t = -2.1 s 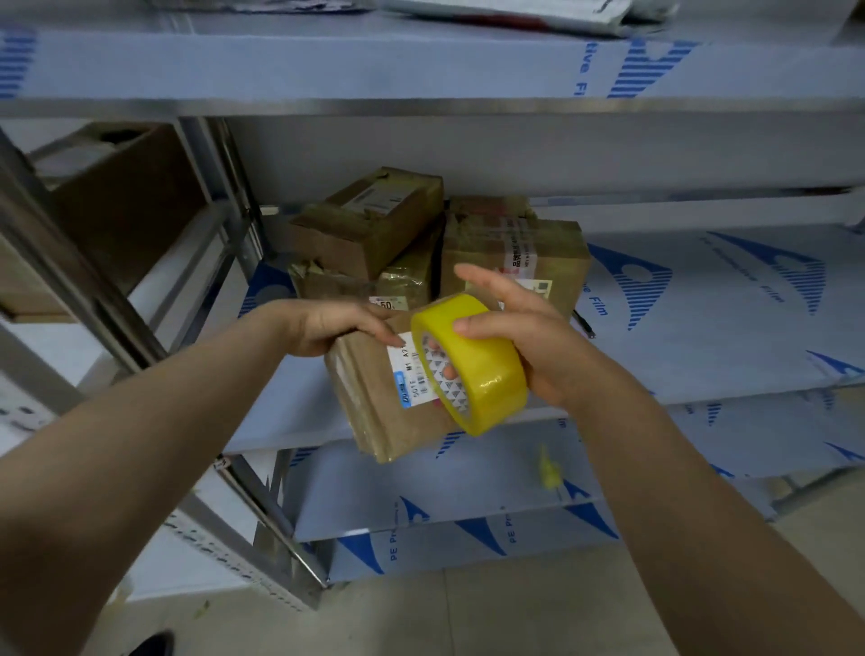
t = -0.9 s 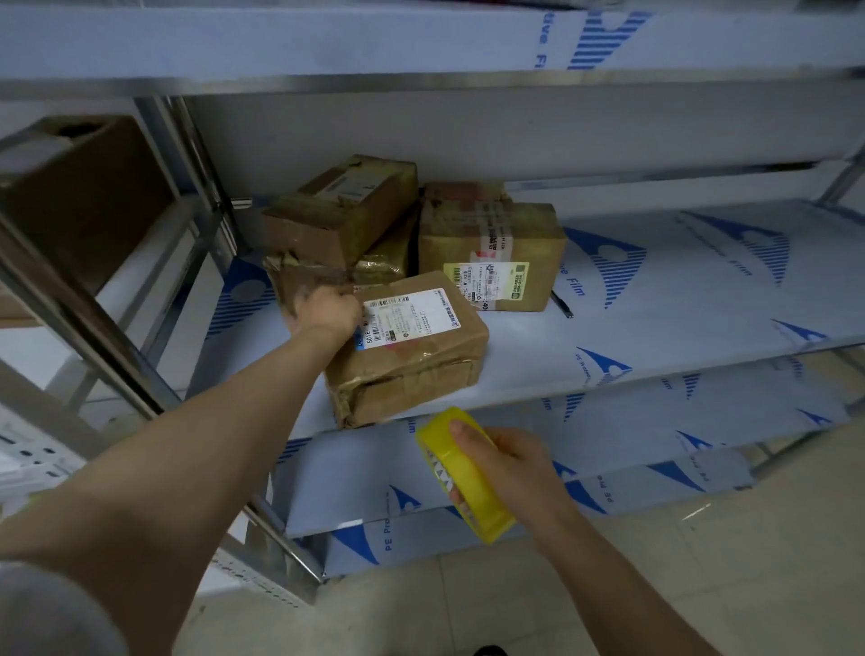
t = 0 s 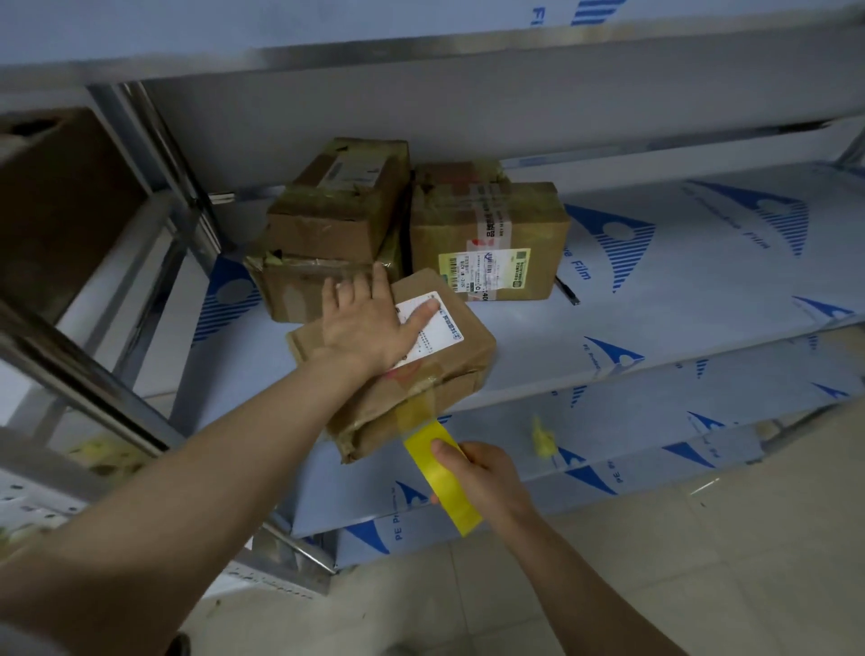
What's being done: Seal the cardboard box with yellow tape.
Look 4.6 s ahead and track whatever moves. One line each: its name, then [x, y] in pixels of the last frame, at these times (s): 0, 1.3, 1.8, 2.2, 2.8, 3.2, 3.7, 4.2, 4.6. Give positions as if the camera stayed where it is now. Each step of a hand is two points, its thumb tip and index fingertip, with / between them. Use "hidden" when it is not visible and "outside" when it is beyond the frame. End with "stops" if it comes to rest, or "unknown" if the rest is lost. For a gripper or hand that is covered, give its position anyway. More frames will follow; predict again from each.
yellow tape roll: [443, 476] [397, 319] [435, 454] [418, 441] [417, 440] [417, 436] [381, 434] [376, 446] [381, 438]
cardboard box with red print and white label: [399, 363] [354, 359] [378, 354] [382, 353] [382, 356] [375, 351] [361, 338] [356, 340] [348, 341]
left hand: [428, 293]/[374, 267] [335, 289]/[337, 300] [337, 292]/[343, 300] [421, 269]/[382, 265] [440, 280]/[400, 261] [383, 252]/[350, 302] [384, 337]/[364, 280] [367, 384]/[366, 378] [369, 368]/[370, 366]
right hand: [430, 440]/[452, 485] [348, 231]/[366, 292] [429, 388]/[434, 429] [410, 384]/[421, 426] [410, 379]/[410, 421] [410, 385]/[411, 419] [364, 412]/[362, 409] [364, 385]/[382, 415] [344, 324]/[338, 290]

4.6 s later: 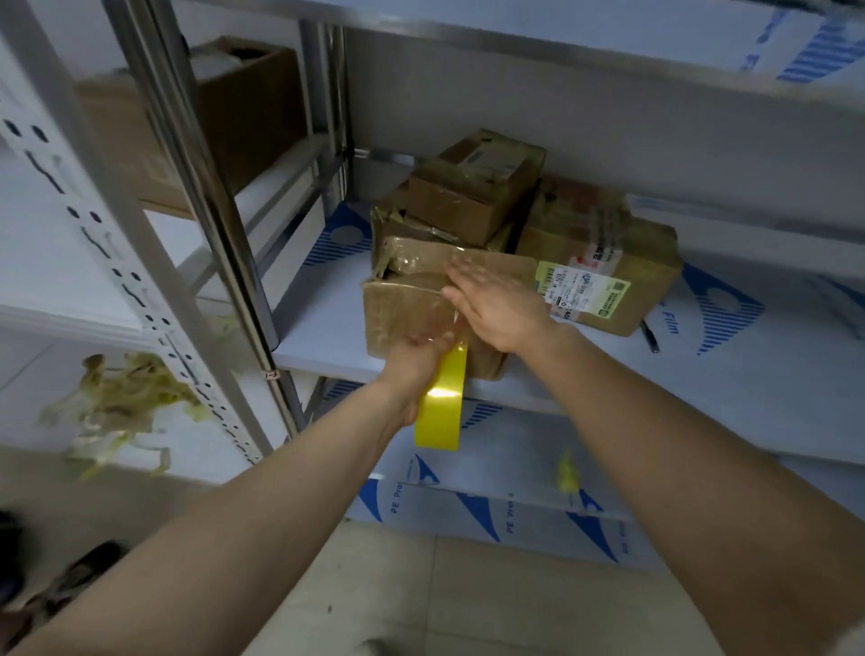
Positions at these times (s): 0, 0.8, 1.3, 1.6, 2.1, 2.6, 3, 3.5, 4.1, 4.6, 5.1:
yellow tape roll: [441, 398] [445, 402] [432, 405] [439, 403] [453, 401] [450, 407] [448, 408] [446, 404] [444, 402] [416, 428] [406, 418]
slim metal utility knife: [649, 335] [649, 335] [650, 326] [659, 326] [678, 325] [501, 293] [500, 328] [553, 349] [611, 352] stops
right hand: [445, 289]/[447, 259] [434, 301]/[441, 248] [658, 338]/[651, 329] unknown

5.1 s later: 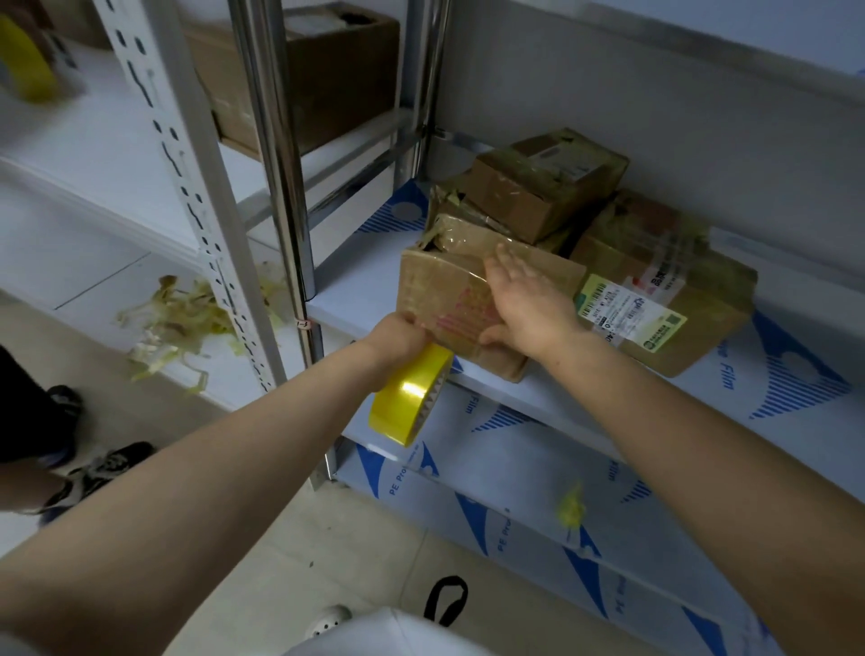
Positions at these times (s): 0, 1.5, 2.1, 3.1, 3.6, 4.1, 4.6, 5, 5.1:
yellow tape roll: [411, 394] [535, 331] [611, 243] [598, 248] [594, 252] [592, 251] [589, 265] [607, 266] [633, 275]
cardboard box with red print and white label: [480, 298] [492, 284] [492, 284] [495, 273] [502, 273] [505, 278] [528, 293] [537, 299] [541, 299]
left hand: [437, 318]/[437, 322] [386, 165]/[364, 175] [391, 191]/[370, 202] [410, 252]/[401, 262] [418, 263]/[401, 288] [453, 221]/[437, 245] [485, 210]/[475, 219] [520, 244]/[509, 218] [524, 244]/[506, 218]
right hand: [482, 329]/[485, 246] [529, 278]/[519, 300] [617, 156]/[628, 193] [581, 158]/[600, 199] [573, 161]/[594, 195] [571, 163]/[591, 196] [578, 182]/[576, 218] [617, 212]/[601, 227] [641, 213]/[617, 235]

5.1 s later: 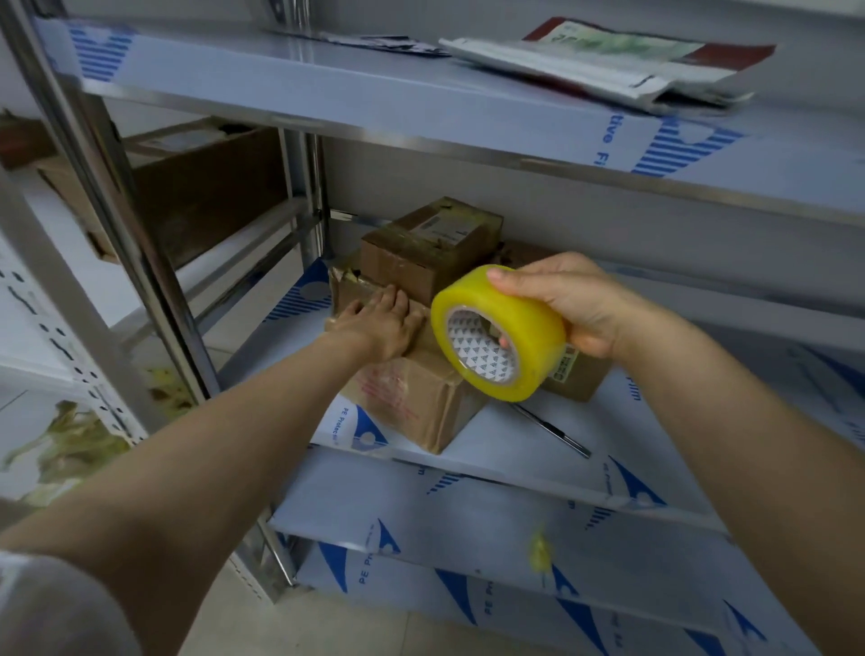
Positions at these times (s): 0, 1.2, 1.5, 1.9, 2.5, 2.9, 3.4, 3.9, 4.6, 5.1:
yellow tape roll: [497, 333] [578, 409] [555, 414] [551, 424] [550, 418] [545, 414] [535, 416] [527, 431] [498, 453] [483, 515]
cardboard box with red print and white label: [412, 376] [459, 382] [444, 379] [463, 374] [448, 359] [425, 363] [433, 367] [437, 367] [435, 376] [439, 389]
left hand: [418, 310]/[401, 287] [448, 333]/[452, 307] [518, 336]/[502, 305] [515, 337]/[485, 340] [428, 315]/[404, 325] [416, 302]/[398, 311] [514, 356]/[492, 319] [500, 367]/[484, 331] [487, 379]/[489, 336] [478, 392]/[488, 351]
right hand: [485, 282]/[480, 298] [548, 345]/[546, 366] [526, 359]/[536, 368] [530, 359]/[543, 385] [531, 353]/[546, 379] [522, 348]/[540, 375] [530, 344]/[532, 370] [553, 379]/[548, 396] [506, 434]/[490, 425] [484, 492]/[477, 490]

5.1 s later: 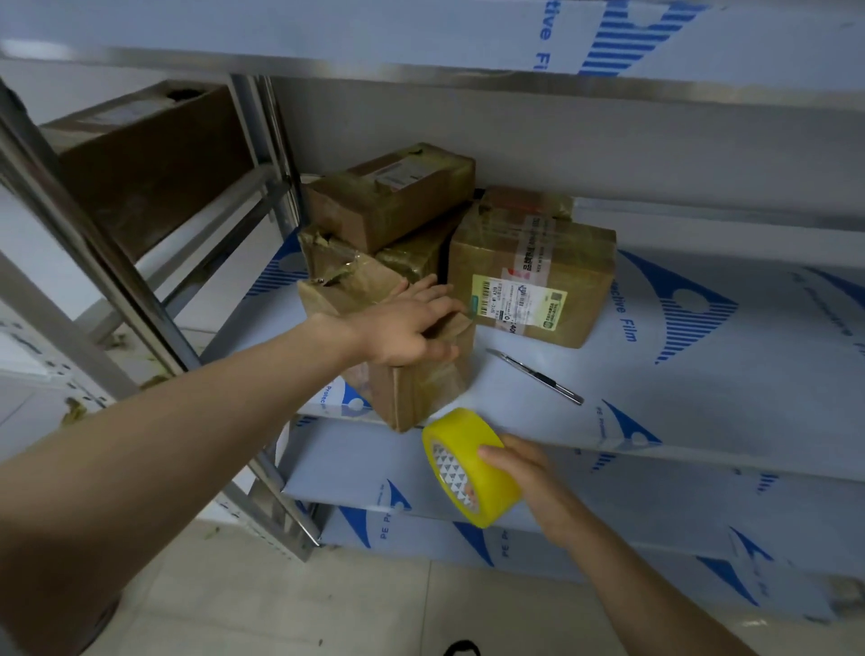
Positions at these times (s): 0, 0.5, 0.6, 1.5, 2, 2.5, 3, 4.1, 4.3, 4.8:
yellow tape roll: [470, 468] [446, 481] [442, 480] [437, 474] [469, 498] [429, 482] [448, 482] [367, 369] [391, 434] [380, 409]
cardboard box with red print and white label: [392, 345] [395, 349] [397, 353] [394, 341] [387, 348] [377, 350] [387, 349] [332, 331] [336, 329] [325, 324]
left hand: [456, 348]/[467, 304] [456, 291]/[446, 266] [436, 276]/[423, 273] [492, 331]/[468, 277] [432, 363]/[447, 290] [449, 395]/[451, 299] [422, 346]/[423, 269] [313, 228]/[300, 247] [313, 227]/[301, 245] [399, 270]/[327, 218]
right hand: [469, 446]/[464, 444] [434, 437]/[436, 458] [431, 438]/[432, 457] [422, 425]/[425, 437] [454, 438]/[453, 464] [414, 424]/[425, 467] [429, 448]/[435, 439] [355, 319]/[359, 368] [381, 391]/[388, 438] [367, 361]/[367, 393]

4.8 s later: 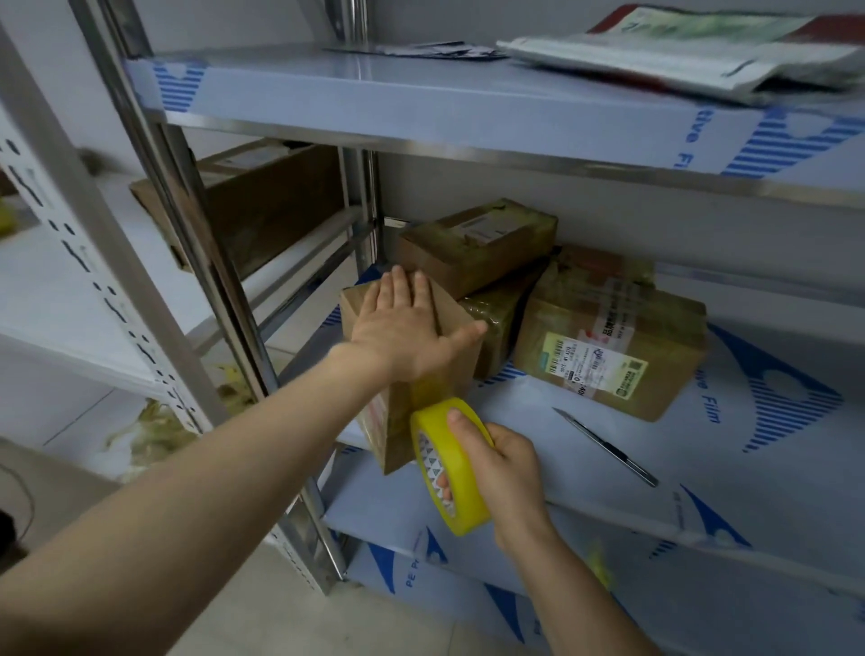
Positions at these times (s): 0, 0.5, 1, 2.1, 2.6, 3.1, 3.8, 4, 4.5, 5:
yellow tape roll: [453, 465] [454, 454] [408, 315] [470, 446] [454, 464] [459, 454] [468, 465] [463, 458] [461, 454] [448, 306]
cardboard box with red print and white label: [406, 369] [404, 369] [417, 387] [415, 372] [414, 371] [417, 375] [398, 370] [399, 366] [411, 370] [430, 376]
left hand: [487, 327]/[418, 268] [460, 342]/[421, 266] [363, 278]/[379, 299] [359, 301]/[373, 294] [360, 271]/[373, 288] [408, 271]/[398, 276] [481, 355]/[436, 311] [479, 354]/[447, 317] [384, 292]/[365, 292] [375, 304]/[399, 323]
right hand: [446, 414]/[441, 446] [453, 463]/[442, 439] [388, 265]/[397, 286] [459, 400]/[454, 433] [453, 428]/[456, 468] [465, 431]/[478, 475] [469, 415]/[472, 463] [467, 406]/[465, 454] [468, 412]/[464, 455] [433, 270]/[431, 261]

